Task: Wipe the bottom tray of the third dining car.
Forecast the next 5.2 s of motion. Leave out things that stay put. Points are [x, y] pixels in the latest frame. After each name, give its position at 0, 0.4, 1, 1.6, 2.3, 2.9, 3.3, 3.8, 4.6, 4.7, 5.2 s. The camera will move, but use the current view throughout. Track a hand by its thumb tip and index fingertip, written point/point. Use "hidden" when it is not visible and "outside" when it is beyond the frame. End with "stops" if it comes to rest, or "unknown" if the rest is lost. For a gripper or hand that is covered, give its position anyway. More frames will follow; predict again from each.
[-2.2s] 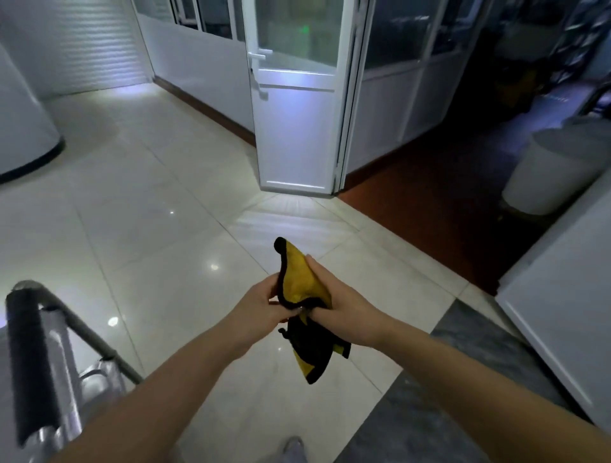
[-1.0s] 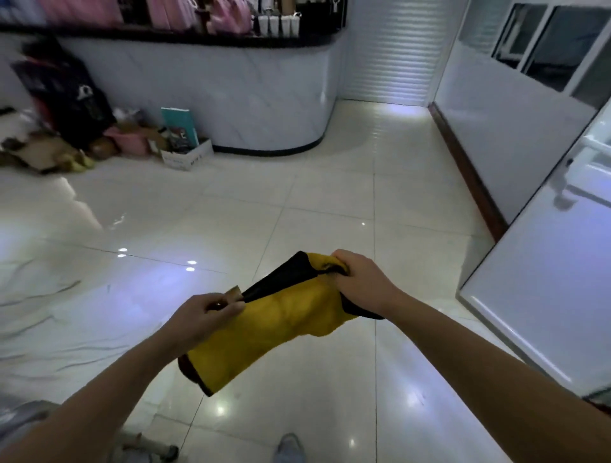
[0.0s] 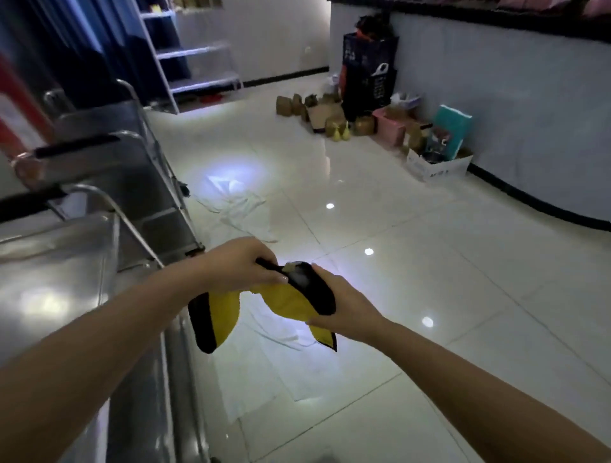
yellow cloth with black trim: [277, 296] [181, 258] [184, 210] [177, 209] [152, 255] [178, 299] [198, 340] [186, 350] [177, 341] [176, 335] [164, 357]
left hand: [290, 277]/[275, 282] [189, 230]/[177, 234] [162, 212]/[174, 233] [158, 224]/[160, 228] [130, 265]/[125, 271] [185, 309]/[169, 319] [202, 351]/[189, 356] [194, 354]/[174, 366] [187, 372]/[179, 386] [187, 371]/[177, 382] [188, 367]/[172, 384]
right hand: [305, 320]/[306, 265] [204, 255]/[208, 253] [171, 181]/[170, 188] [165, 191]/[172, 194] [154, 236]/[156, 234] [175, 286]/[173, 287] [192, 326]/[189, 327] [175, 338]/[173, 339] [177, 349]/[165, 352] [173, 346]/[160, 346] [166, 367]/[152, 373]

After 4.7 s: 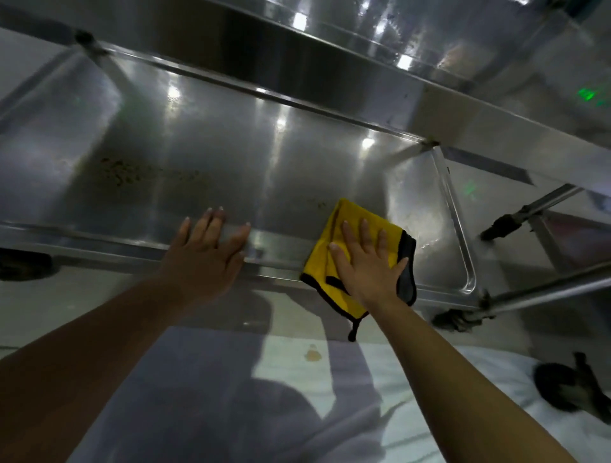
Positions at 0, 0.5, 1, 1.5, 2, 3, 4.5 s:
yellow cloth with black trim: [359, 260] [316, 222] [389, 265] [420, 250] [420, 278] [292, 230] [171, 212]
left hand: [243, 252]/[241, 231] [248, 255]/[240, 217] [253, 254]/[238, 227] [255, 245]/[230, 238] [251, 249]/[245, 217] [243, 244]/[213, 227] [84, 229]/[19, 169]
right hand: [332, 245]/[344, 220] [288, 219]/[290, 191] [356, 251]/[373, 228] [399, 224]/[424, 218] [399, 259]/[426, 256] [265, 233]/[271, 197] [126, 219]/[148, 183]

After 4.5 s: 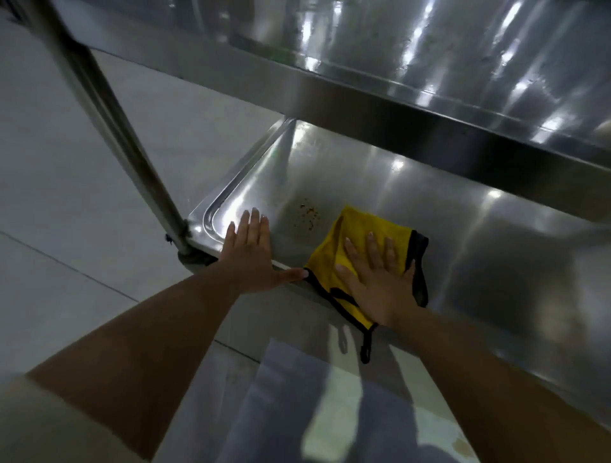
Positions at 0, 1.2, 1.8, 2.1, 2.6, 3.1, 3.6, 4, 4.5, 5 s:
yellow cloth with black trim: [368, 267] [302, 231] [285, 238] [271, 181] [298, 182] [277, 179] [278, 177] [278, 187] [305, 231] [319, 269]
left hand: [307, 271]/[263, 213] [250, 225]/[234, 196] [253, 226]/[234, 193] [256, 229]/[234, 193] [261, 234]/[239, 197] [269, 253]/[237, 198] [271, 256]/[240, 201] [272, 256]/[244, 202] [270, 260]/[240, 203] [281, 257]/[278, 223]
right hand: [338, 268]/[347, 236] [279, 227]/[275, 198] [272, 243]/[256, 216] [246, 164]/[242, 147] [278, 170]/[277, 152] [250, 157]/[248, 140] [253, 158]/[258, 140] [252, 166]/[252, 151] [283, 231]/[282, 199] [289, 275]/[286, 237]

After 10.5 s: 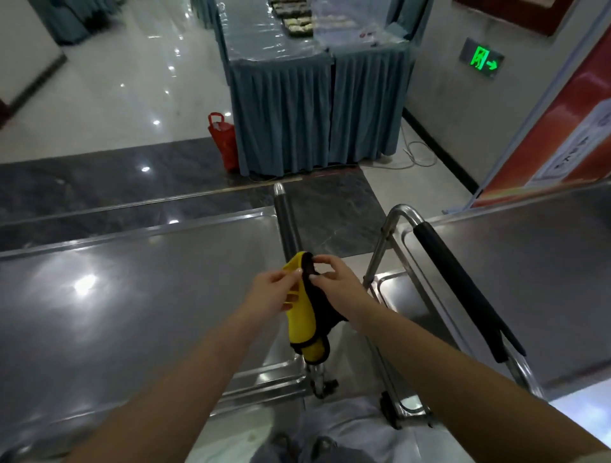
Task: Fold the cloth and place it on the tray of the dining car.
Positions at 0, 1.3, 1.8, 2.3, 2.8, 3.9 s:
yellow cloth with black trim: [309, 305] [167, 330] [168, 329] [167, 329] [171, 329] [217, 312]
left hand: [301, 268]/[302, 281] [91, 333]/[93, 346] [103, 343]/[98, 336] [101, 354]/[102, 328] [109, 365]/[91, 360] [192, 314]/[179, 305]
right hand: [309, 275]/[307, 263] [229, 312]/[240, 303] [230, 313]/[234, 312] [234, 307]/[236, 283] [233, 314]/[240, 275] [246, 299]/[253, 293]

